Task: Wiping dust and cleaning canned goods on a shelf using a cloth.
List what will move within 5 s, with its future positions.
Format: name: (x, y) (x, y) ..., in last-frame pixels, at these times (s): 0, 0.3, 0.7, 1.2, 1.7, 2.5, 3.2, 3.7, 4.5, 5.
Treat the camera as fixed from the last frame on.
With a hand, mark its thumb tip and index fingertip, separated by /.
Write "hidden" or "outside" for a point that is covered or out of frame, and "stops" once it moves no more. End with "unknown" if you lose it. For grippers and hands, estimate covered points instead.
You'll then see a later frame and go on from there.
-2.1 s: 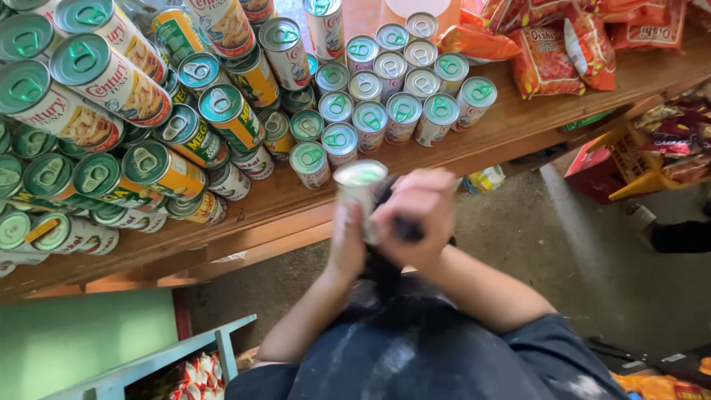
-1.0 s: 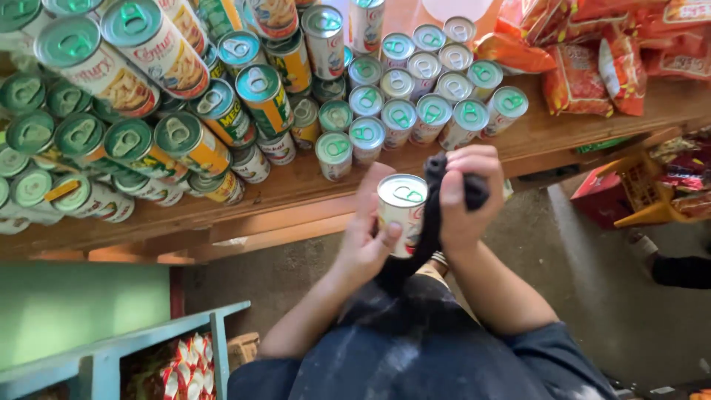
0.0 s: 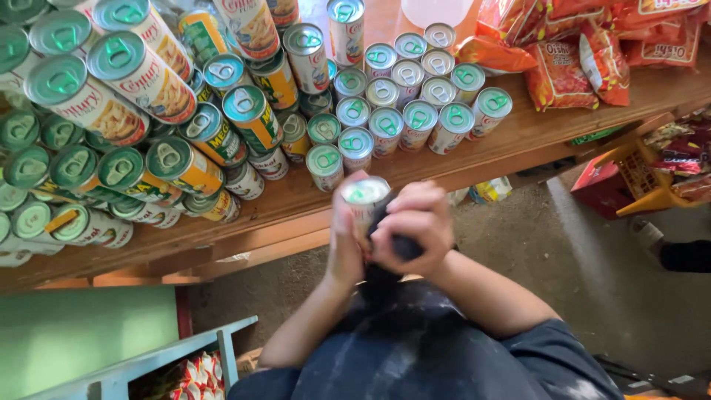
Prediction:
white Century Tuna can: (364, 209) (352, 208) (356, 212) (354, 214) (378, 219) (373, 216) (367, 217) (383, 220) (370, 211) (373, 219)
black cloth: (391, 250) (386, 251) (388, 251) (388, 245) (413, 223) (408, 230) (400, 237) (419, 211) (401, 241) (411, 223)
left hand: (344, 210)/(359, 176) (337, 205)/(360, 185) (328, 209)/(341, 168) (350, 216)/(351, 187) (364, 216)/(339, 172) (375, 228)/(371, 185) (358, 222)/(356, 190) (354, 216)/(358, 171) (338, 209)/(355, 166) (386, 234)/(359, 185)
right hand: (371, 228)/(381, 226) (370, 238)/(379, 233) (373, 234)/(382, 227) (372, 237)/(377, 231) (405, 190)/(412, 182) (397, 200)/(403, 194) (390, 213)/(397, 206) (413, 178)/(416, 174) (393, 220)/(402, 214) (408, 195)/(412, 189)

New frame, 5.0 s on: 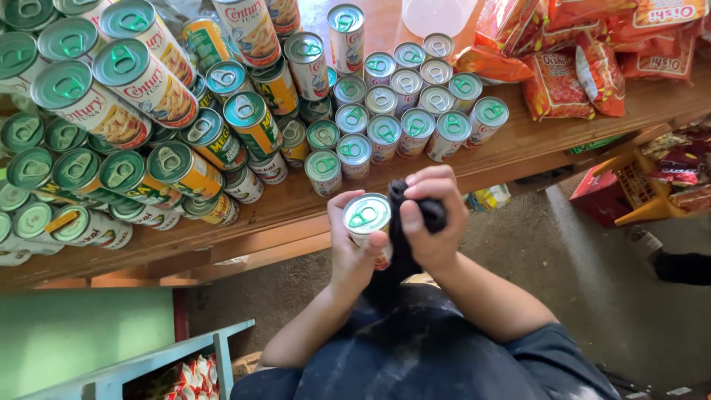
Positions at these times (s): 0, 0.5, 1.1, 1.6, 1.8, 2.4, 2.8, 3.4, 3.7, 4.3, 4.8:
white Century Tuna can: (370, 227) (351, 211) (366, 212) (377, 216) (371, 210) (365, 209) (372, 206) (403, 214) (381, 205) (398, 221) (393, 208)
black cloth: (408, 231) (387, 250) (395, 246) (406, 232) (401, 232) (399, 238) (401, 244) (437, 216) (413, 240) (434, 218) (425, 224)
left hand: (383, 242)/(356, 192) (335, 205)/(347, 171) (335, 210)/(341, 171) (353, 213)/(369, 176) (385, 220)/(364, 175) (386, 224)/(347, 175) (369, 207)/(357, 163) (396, 222)/(394, 177) (386, 219)/(370, 190) (421, 238)/(395, 180) (369, 204)/(380, 166)
right hand: (404, 203)/(408, 197) (380, 216)/(388, 213) (386, 220)/(395, 214) (406, 196)/(412, 193) (401, 201)/(409, 202) (398, 209)/(403, 205) (401, 213)/(407, 210) (443, 186)/(450, 184) (407, 212)/(416, 211) (440, 187)/(442, 185) (421, 202)/(430, 196)

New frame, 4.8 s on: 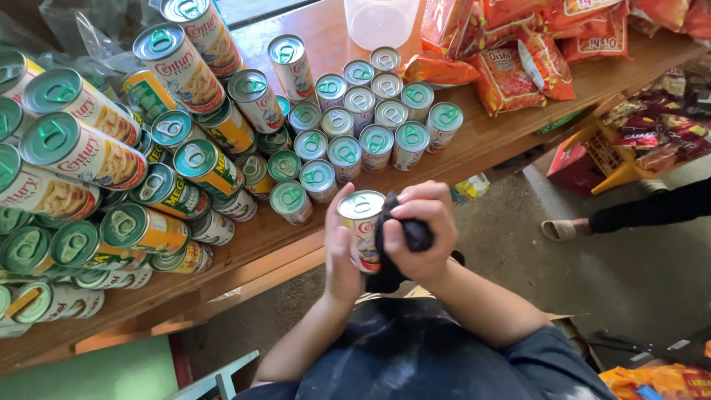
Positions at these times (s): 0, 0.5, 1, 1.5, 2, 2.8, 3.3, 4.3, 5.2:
white Century Tuna can: (363, 228) (347, 215) (339, 222) (352, 226) (356, 242) (362, 236) (363, 222) (373, 215) (365, 230)
black cloth: (394, 244) (372, 263) (372, 270) (380, 247) (392, 237) (393, 233) (394, 240) (397, 254) (395, 251)
left hand: (337, 229)/(346, 185) (341, 220)/(316, 181) (348, 232)/(333, 190) (345, 228)/(339, 191) (366, 248)/(354, 201) (375, 247)/(349, 197) (356, 226)/(337, 181) (371, 217)/(364, 176) (348, 235)/(365, 194)
right hand: (386, 222)/(396, 215) (355, 250)/(363, 245) (356, 252)/(364, 247) (372, 210)/(381, 207) (383, 203)/(390, 198) (390, 193)/(394, 190) (390, 199)/(401, 198) (398, 221)/(407, 217) (398, 204)/(403, 205)

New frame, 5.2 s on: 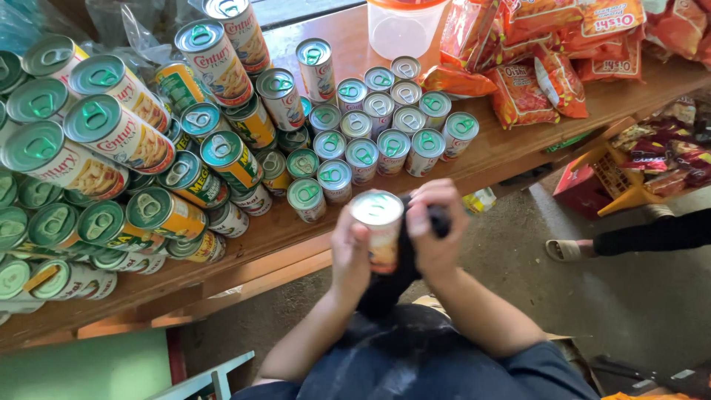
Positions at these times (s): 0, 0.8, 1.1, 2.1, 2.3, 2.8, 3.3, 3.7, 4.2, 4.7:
white Century Tuna can: (378, 228) (354, 214) (378, 234) (379, 223) (402, 240) (383, 224) (364, 204) (363, 211) (388, 225) (394, 226)
black cloth: (405, 250) (386, 252) (408, 235) (407, 254) (432, 240) (410, 245) (390, 248) (395, 246) (415, 240) (423, 230)
left hand: (362, 231)/(378, 194) (357, 221)/(341, 180) (379, 246)/(350, 190) (407, 236)/(366, 192) (413, 245)/(405, 204) (363, 205)/(369, 169) (358, 196)/(358, 168) (368, 216)/(358, 176) (416, 242)/(383, 196) (427, 251)/(388, 199)
right hand: (411, 204)/(415, 206) (385, 212)/(391, 214) (410, 193)/(409, 195) (418, 211)/(420, 208) (447, 195)/(443, 193) (418, 200)/(422, 198) (390, 214)/(399, 213) (399, 210)/(403, 208) (421, 190)/(420, 190) (426, 180)/(422, 179)

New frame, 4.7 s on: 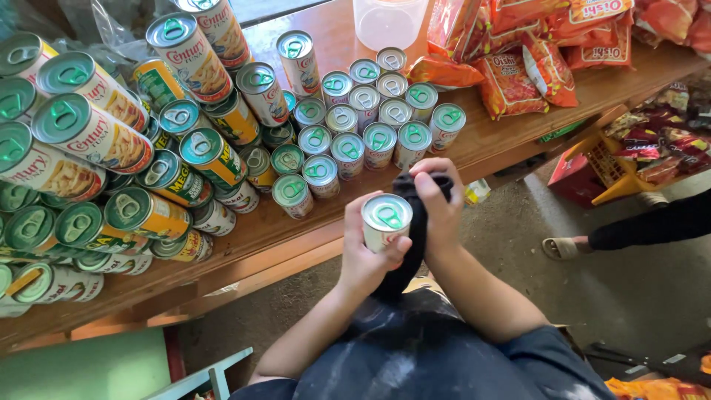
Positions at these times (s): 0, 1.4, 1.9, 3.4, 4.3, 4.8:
white Century Tuna can: (387, 224) (397, 221) (427, 237) (530, 304) (501, 294) (453, 261)
black cloth: (416, 228) (423, 259) (458, 278) (564, 331) (529, 331) (470, 309)
left hand: (420, 249)/(381, 197) (425, 241)/(369, 181) (425, 250)/(407, 190) (562, 320)/(539, 260) (525, 304)/(512, 249) (469, 268)/(473, 223)
right hand: (418, 177)/(415, 176) (429, 218)/(430, 218) (464, 242)/(462, 236) (589, 283)/(578, 282) (559, 282)/(548, 277) (496, 275)/(496, 274)

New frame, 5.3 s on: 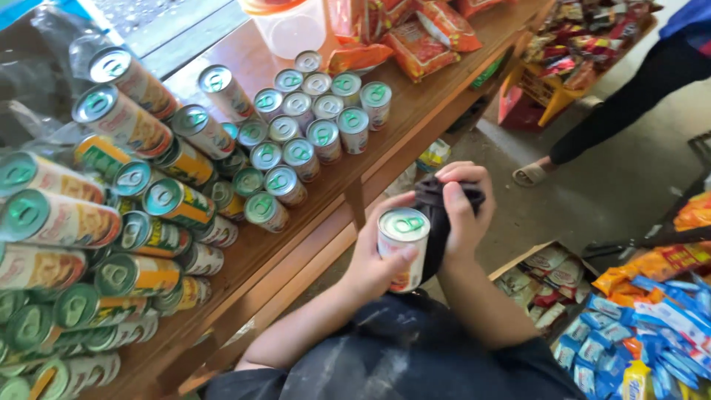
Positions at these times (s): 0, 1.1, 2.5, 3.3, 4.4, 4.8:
white Century Tuna can: (402, 247) (412, 250) (366, 228) (390, 237) (373, 218) (378, 219)
black cloth: (438, 227) (446, 236) (400, 264) (422, 242) (408, 258) (410, 264)
left hand: (425, 255)/(416, 195) (426, 255)/(406, 206) (383, 231)/(357, 178) (417, 255)/(386, 205) (360, 217)/(344, 172) (396, 228)/(368, 184)
right hand: (450, 186)/(446, 184) (455, 199)/(453, 197) (405, 223)/(405, 222) (433, 195)/(430, 194) (413, 214)/(413, 214) (416, 222)/(417, 222)

